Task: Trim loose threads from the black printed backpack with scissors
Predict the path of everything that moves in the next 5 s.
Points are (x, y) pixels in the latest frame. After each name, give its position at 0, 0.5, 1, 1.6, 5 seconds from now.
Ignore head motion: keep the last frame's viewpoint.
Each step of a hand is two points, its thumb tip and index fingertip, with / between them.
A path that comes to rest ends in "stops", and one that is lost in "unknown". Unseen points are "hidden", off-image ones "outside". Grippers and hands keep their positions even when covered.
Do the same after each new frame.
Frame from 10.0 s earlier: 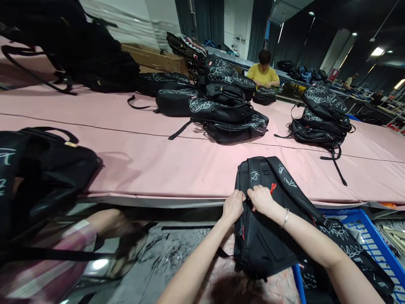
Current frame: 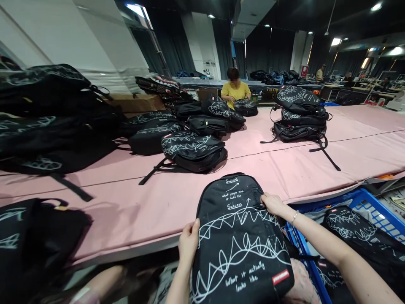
black backpack with white print: (240, 241) (246, 248) (242, 242) (244, 243) (232, 232)
small scissors with red ribbon: (262, 203) (272, 226) (279, 237) (211, 239) (201, 238)
left hand: (199, 220)/(201, 225) (210, 218)/(210, 224) (203, 218)/(203, 223) (207, 228)/(217, 228) (207, 232)/(212, 230)
right hand: (267, 203)/(262, 202) (276, 216)/(276, 219) (280, 237)/(277, 239) (254, 234)/(247, 229) (281, 221)/(279, 223)

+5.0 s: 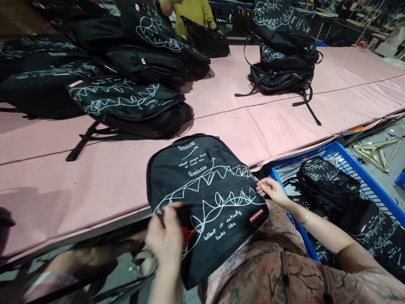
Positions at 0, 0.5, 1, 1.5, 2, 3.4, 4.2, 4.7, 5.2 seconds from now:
black backpack with white print: (206, 203) (211, 202) (212, 205) (212, 209) (225, 216) (225, 210) (209, 204) (199, 202) (195, 207)
small scissors with red ribbon: (162, 219) (280, 202) (283, 189) (281, 185) (279, 180) (281, 198) (294, 171) (253, 175) (265, 193)
left hand: (168, 211)/(177, 206) (256, 227)/(257, 213) (196, 212)/(194, 215) (145, 183)/(143, 185) (162, 252)/(172, 249) unknown
right hand: (261, 184)/(259, 186) (276, 205)/(274, 209) (277, 192)/(278, 193) (223, 154)/(230, 156) (268, 185)/(267, 188) (269, 201)/(274, 201) (279, 170)/(280, 156) (250, 166)/(235, 149) (264, 176)/(249, 172)

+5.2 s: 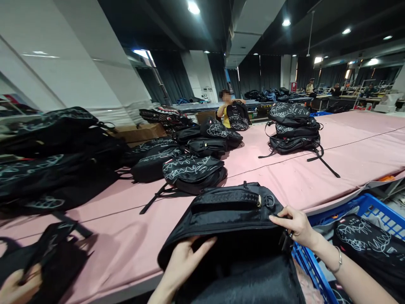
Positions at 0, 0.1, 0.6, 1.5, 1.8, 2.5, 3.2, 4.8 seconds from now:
black backpack with white print: (234, 247) (234, 248) (234, 254) (234, 258) (239, 260) (236, 263) (240, 254) (245, 237)
small scissors with red ribbon: (286, 239) (285, 240) (298, 215) (271, 212) (223, 234) (219, 237) (270, 219) (258, 219)
left hand: (214, 237)/(213, 231) (216, 235)/(222, 228) (237, 233)/(241, 237) (203, 242)/(207, 244) (212, 243)/(215, 245) (212, 244)/(217, 244) (198, 243)/(201, 246) unknown
right hand: (284, 223)/(271, 218) (283, 225)/(269, 220) (287, 211)/(280, 210) (261, 215)/(265, 198) (232, 232)/(231, 236) (231, 232)/(231, 236) (268, 224)/(262, 207) (253, 215)/(244, 210)

